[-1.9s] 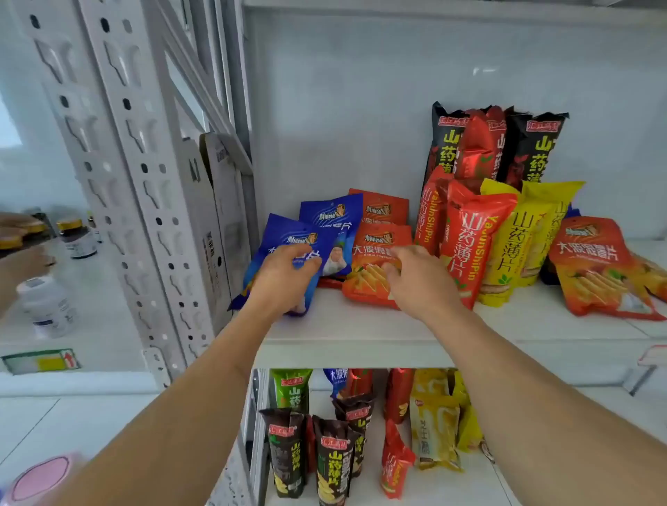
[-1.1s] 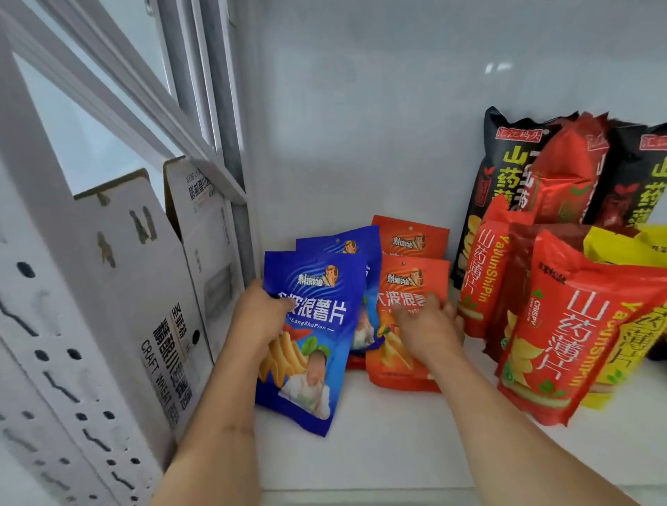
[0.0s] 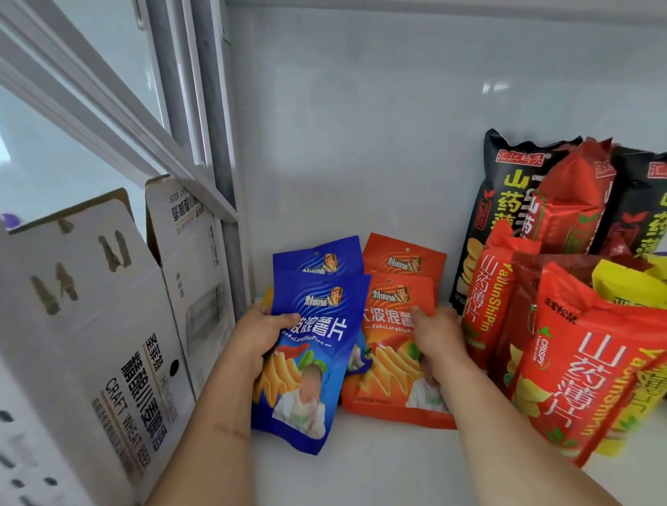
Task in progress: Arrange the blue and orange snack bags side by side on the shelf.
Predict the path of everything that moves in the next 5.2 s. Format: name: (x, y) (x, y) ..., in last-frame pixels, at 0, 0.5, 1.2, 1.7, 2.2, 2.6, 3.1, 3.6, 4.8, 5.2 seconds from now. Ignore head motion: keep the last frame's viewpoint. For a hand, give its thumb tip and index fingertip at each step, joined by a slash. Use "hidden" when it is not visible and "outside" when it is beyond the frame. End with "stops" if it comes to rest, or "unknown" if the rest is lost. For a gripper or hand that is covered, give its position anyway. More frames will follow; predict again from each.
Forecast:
blue chip bags: (310, 349) (299, 356) (306, 400) outside hidden hidden hidden outside outside outside
orange chip bags: (396, 336) (390, 335) (407, 340) (447, 401) outside hidden outside outside outside outside
left hand: (304, 317)/(290, 316) (294, 320)/(287, 324) (299, 327)/(296, 331) outside/(292, 494) outside unknown
right hand: (411, 303)/(422, 315) (409, 298)/(428, 297) (415, 304)/(416, 308) (459, 382)/(453, 380) outside unknown

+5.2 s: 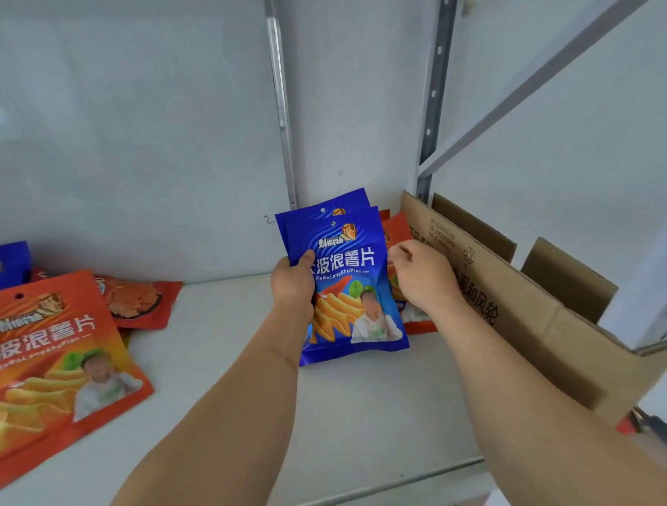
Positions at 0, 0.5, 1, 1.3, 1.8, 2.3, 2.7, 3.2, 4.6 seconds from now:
blue chip bags: (344, 284) (324, 298) stops
orange chip bags: (401, 266) (385, 259) stops
orange chip bags: (57, 365) (57, 365) (57, 365) (57, 365) outside outside (13, 405) (72, 381) (283, 346)
blue chip bags: (14, 263) (14, 263) (14, 263) (14, 263) (14, 263) (14, 263) (14, 263) outside (193, 286)
left hand: (313, 248)/(307, 260) (251, 274)/(244, 275) (71, 333)/(61, 340) outside outside outside outside outside (144, 262)/(154, 262)
right hand: (395, 242)/(392, 252) (313, 272)/(317, 260) (138, 315)/(144, 307) (62, 335)/(93, 307) outside/(78, 320) outside/(30, 348) outside/(19, 366) (58, 361)/(73, 346) (294, 314)/(301, 304)

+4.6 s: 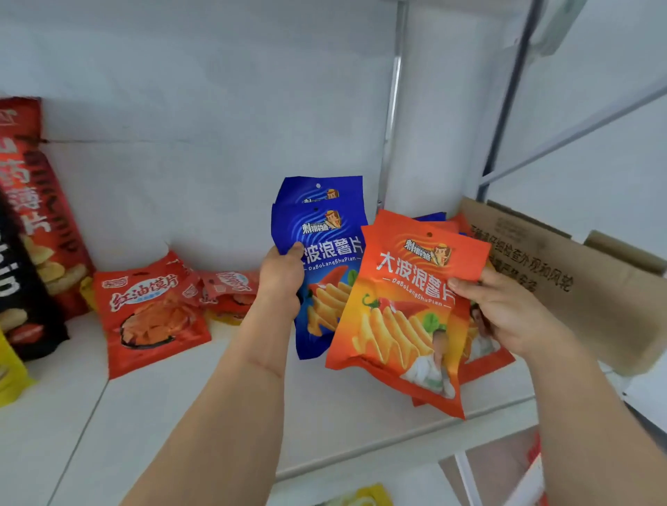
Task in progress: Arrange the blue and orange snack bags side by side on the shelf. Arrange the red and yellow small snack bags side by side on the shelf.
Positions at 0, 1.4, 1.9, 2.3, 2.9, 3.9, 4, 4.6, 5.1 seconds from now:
orange chip bags: (412, 311) (485, 231) (498, 248) (280, 291) stops
blue chip bags: (323, 266) (396, 268) (386, 278) (380, 274) stops
bunch of small red and yellow snack bags: (229, 294) (229, 294) (229, 294) (229, 294) (229, 294) (237, 297) (241, 297) (248, 327) (237, 330)
left hand: (298, 243)/(301, 244) (372, 244)/(371, 253) (370, 249)/(361, 256) (364, 253)/(341, 249) (308, 302)/(300, 310) (156, 278)/(153, 275) (150, 276)/(139, 268) (134, 294)/(106, 291) (122, 291)/(115, 294)
right hand: (443, 279)/(440, 274) (481, 237)/(480, 238) (494, 234)/(504, 229) (491, 238)/(507, 223) (352, 298)/(349, 289) (239, 273)/(252, 283) (236, 269)/(249, 281) (217, 298)/(251, 288) (213, 295)/(244, 300)

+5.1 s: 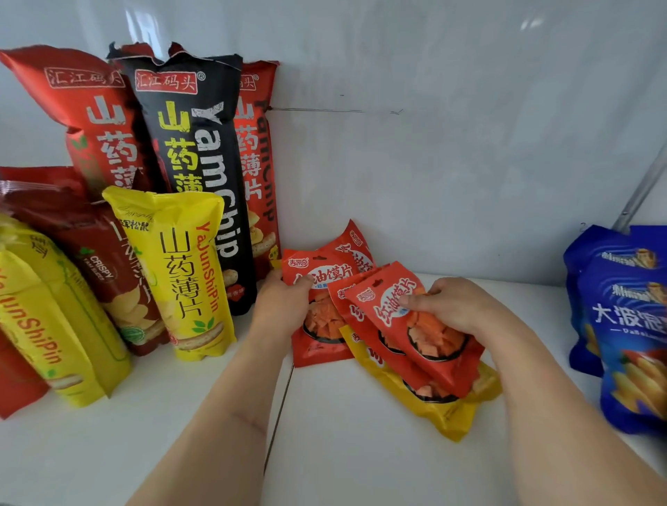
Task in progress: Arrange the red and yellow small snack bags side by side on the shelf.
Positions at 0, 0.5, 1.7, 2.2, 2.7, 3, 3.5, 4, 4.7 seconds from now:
bunch of small red and yellow snack bags: (415, 342) (416, 354) (428, 352) (422, 386) (436, 394) (476, 358) (510, 325) (521, 323) (521, 323)
small red snack bags: (325, 297) (325, 298) (335, 302) (339, 300) (348, 299) (348, 299) (348, 299) (348, 299) (340, 305)
small yellow snack bag: (282, 273) (282, 273) (282, 273) (282, 273) (282, 273) (282, 273) (282, 273) (282, 273) (308, 280)
left hand: (308, 270)/(299, 270) (308, 269)/(300, 271) (302, 271)/(298, 275) (306, 272)/(302, 275) (323, 268)/(295, 252) (369, 267)/(366, 264) (406, 288)/(397, 297) (350, 276)/(338, 263) (317, 263)/(297, 269)
right hand: (395, 296)/(422, 308) (398, 310)/(402, 309) (431, 301)/(432, 303) (409, 340)/(423, 337) (426, 342)/(434, 336) (483, 315)/(493, 312) (526, 295)/(535, 291) (485, 261)/(502, 240) (349, 275)/(395, 262)

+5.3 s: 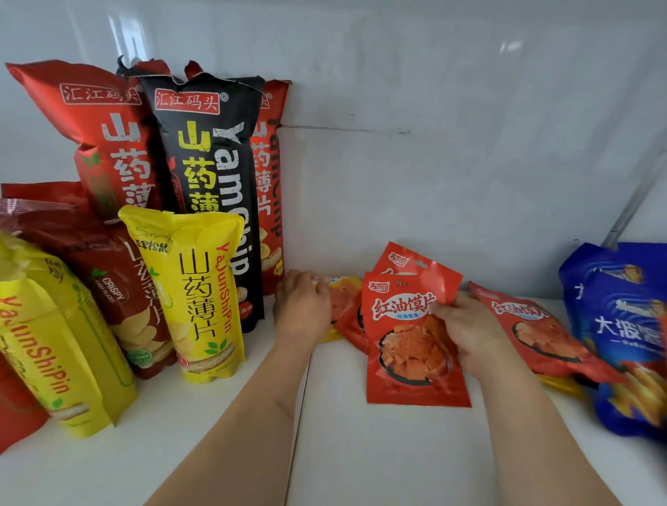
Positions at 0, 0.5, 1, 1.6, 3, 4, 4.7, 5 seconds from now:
small red snack bags: (411, 332) (433, 350) (504, 368) (569, 368) (530, 466) hidden hidden hidden
small yellow snack bag: (339, 303) (337, 309) (382, 309) (461, 334) (412, 385) hidden hidden hidden
left hand: (318, 278)/(313, 280) (328, 296)/(294, 268) (349, 273)/(350, 263) (419, 298)/(397, 272) outside outside outside outside
right hand: (426, 305)/(419, 301) (454, 303)/(443, 303) (517, 310)/(505, 309) (582, 319)/(571, 333) outside/(187, 505) outside outside/(8, 278) outside/(12, 277)

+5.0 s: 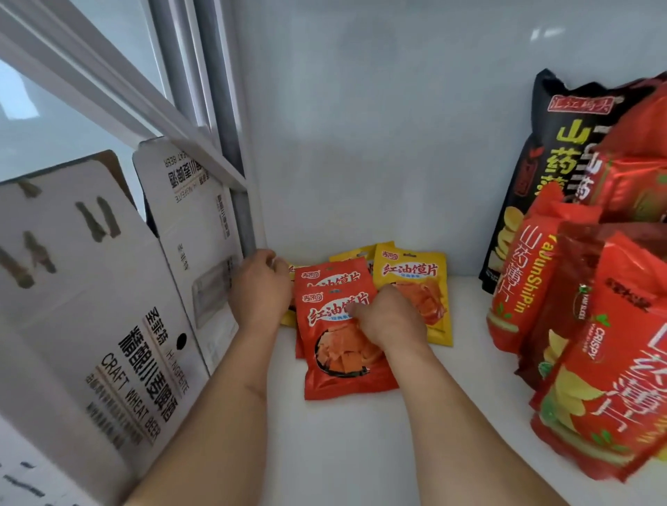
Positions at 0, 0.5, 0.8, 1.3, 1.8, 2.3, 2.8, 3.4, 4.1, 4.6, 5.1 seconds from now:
small red snack bags: (342, 332) (394, 344) (427, 379) (434, 387) (438, 387) (440, 414) (457, 443) (455, 441) (457, 444) (455, 450) (459, 450)
small yellow snack bag: (289, 295) (311, 299) (314, 299) (310, 295) (343, 258) (374, 255) (425, 285) (443, 299) (382, 286) (393, 285) (342, 309)
pair of small yellow snack bags: (412, 290) (412, 290) (412, 290) (412, 290) (412, 290) (412, 290) (412, 290) (371, 276) (376, 327) (380, 323) (350, 371)
left hand: (274, 259)/(272, 254) (288, 274)/(277, 268) (314, 285)/(275, 282) (288, 282)/(278, 272) (332, 249)/(333, 242) (357, 243)/(363, 240) (419, 281)/(407, 280) (437, 294)/(407, 290) (351, 274)/(345, 276) (365, 277)/(371, 271) (315, 289)/(320, 280)
right hand: (347, 300)/(370, 300) (400, 311)/(400, 309) (437, 330)/(436, 331) (445, 336)/(443, 338) (458, 337)/(449, 339) (464, 352)/(448, 349) (480, 381)/(471, 391) (481, 378)/(470, 386) (477, 378)/(471, 390) (480, 376)/(471, 382) (481, 383)/(470, 381)

